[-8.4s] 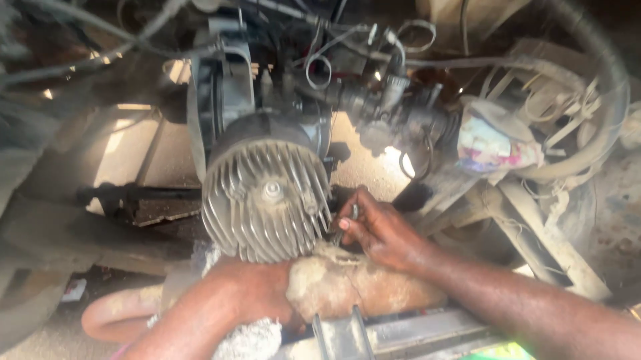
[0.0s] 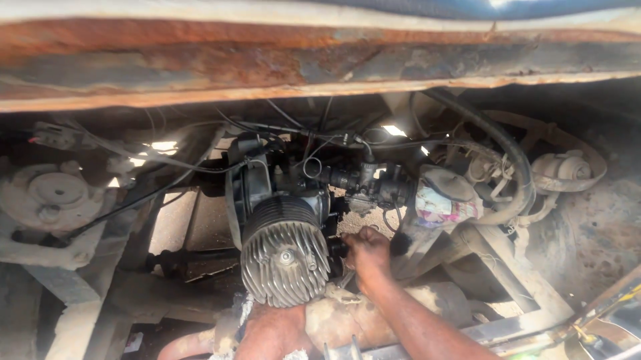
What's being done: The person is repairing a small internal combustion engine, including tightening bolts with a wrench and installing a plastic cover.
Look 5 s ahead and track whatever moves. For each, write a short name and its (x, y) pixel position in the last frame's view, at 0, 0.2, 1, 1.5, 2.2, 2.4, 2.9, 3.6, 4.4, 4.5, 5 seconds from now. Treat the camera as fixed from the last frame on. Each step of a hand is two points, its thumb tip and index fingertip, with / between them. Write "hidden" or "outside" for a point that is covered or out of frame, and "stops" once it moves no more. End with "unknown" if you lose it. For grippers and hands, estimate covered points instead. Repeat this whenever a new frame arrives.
small steel wrench: (349, 275) (345, 279) (343, 286) (340, 288) (337, 292) (342, 293) (343, 291) (342, 289) (336, 290) (337, 285) (331, 274)
right hand: (349, 240)/(360, 246) (342, 235)/(350, 245) (342, 233)/(350, 239) (340, 228)/(353, 243) (335, 242)/(336, 252) (338, 249)/(340, 258) (341, 234)/(342, 252) (344, 234)/(339, 251) (335, 236)/(338, 242) (335, 232)/(340, 237) (332, 223)/(333, 231)

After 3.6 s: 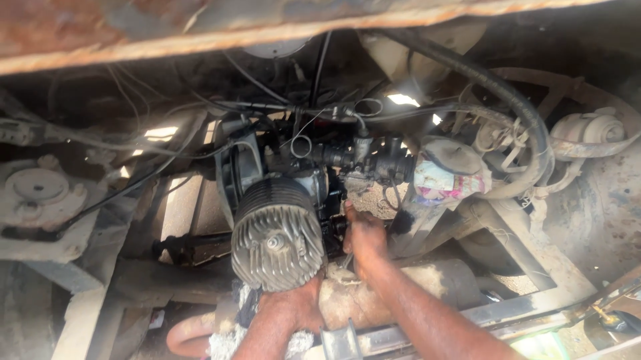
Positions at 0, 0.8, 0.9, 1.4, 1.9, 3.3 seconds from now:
small steel wrench: (348, 259) (343, 260) (344, 255) (339, 244) (337, 258) (336, 263)
left hand: (316, 336)/(318, 267) (317, 337)/(316, 283) (318, 336)/(315, 288) (313, 323)/(309, 280) (313, 342)/(312, 283) (309, 349)/(307, 287)
right hand: (347, 205)/(344, 221) (340, 207)/(344, 213) (341, 203)/(346, 208) (339, 195)/(340, 202) (337, 202)/(344, 219) (345, 218)/(346, 227)

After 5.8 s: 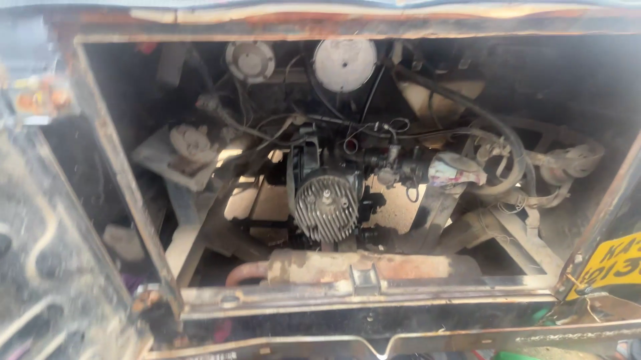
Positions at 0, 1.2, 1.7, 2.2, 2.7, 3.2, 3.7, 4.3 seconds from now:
grey plastic engine cover: hidden outside outside (313, 256) (324, 224) (325, 219) (331, 213) (328, 200)

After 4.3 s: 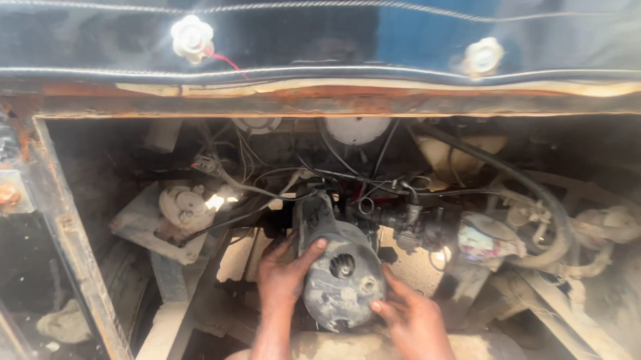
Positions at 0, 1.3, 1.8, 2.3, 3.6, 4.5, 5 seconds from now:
grey plastic engine cover: (335, 266) (329, 272) (324, 264) (320, 272) (316, 255) stops
left hand: (323, 246)/(303, 233) (353, 296)/(353, 283) (369, 320)/(356, 276) (361, 319)/(352, 282) (353, 325)/(349, 267) (349, 323)/(346, 268) (350, 325)/(347, 272)

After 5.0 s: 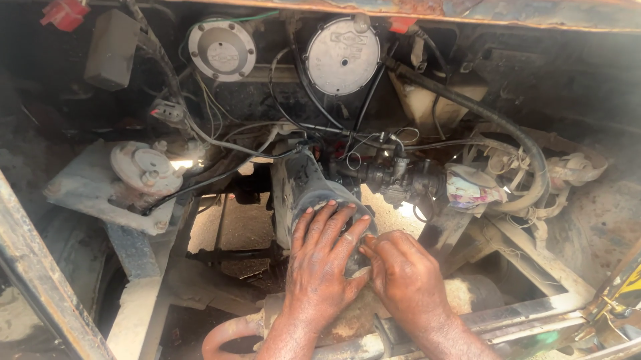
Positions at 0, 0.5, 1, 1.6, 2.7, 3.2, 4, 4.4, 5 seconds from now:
grey plastic engine cover: (322, 208) (322, 212) (340, 233) (348, 239) (332, 216) (331, 209) (327, 216) stops
long chrome ring spanner: hidden hidden hidden hidden hidden hidden (456, 245) (449, 226) (454, 223)
left hand: (366, 274)/(364, 218) (365, 280)/(366, 227) (379, 272)/(363, 247) (364, 260)/(365, 256) (372, 261)/(366, 252) (369, 261)/(370, 250) (353, 264)/(371, 248) (357, 268)/(369, 256) (370, 261)/(372, 248)
right hand: (373, 256)/(368, 240) (370, 260)/(369, 254) (403, 301)/(425, 324) outside unknown

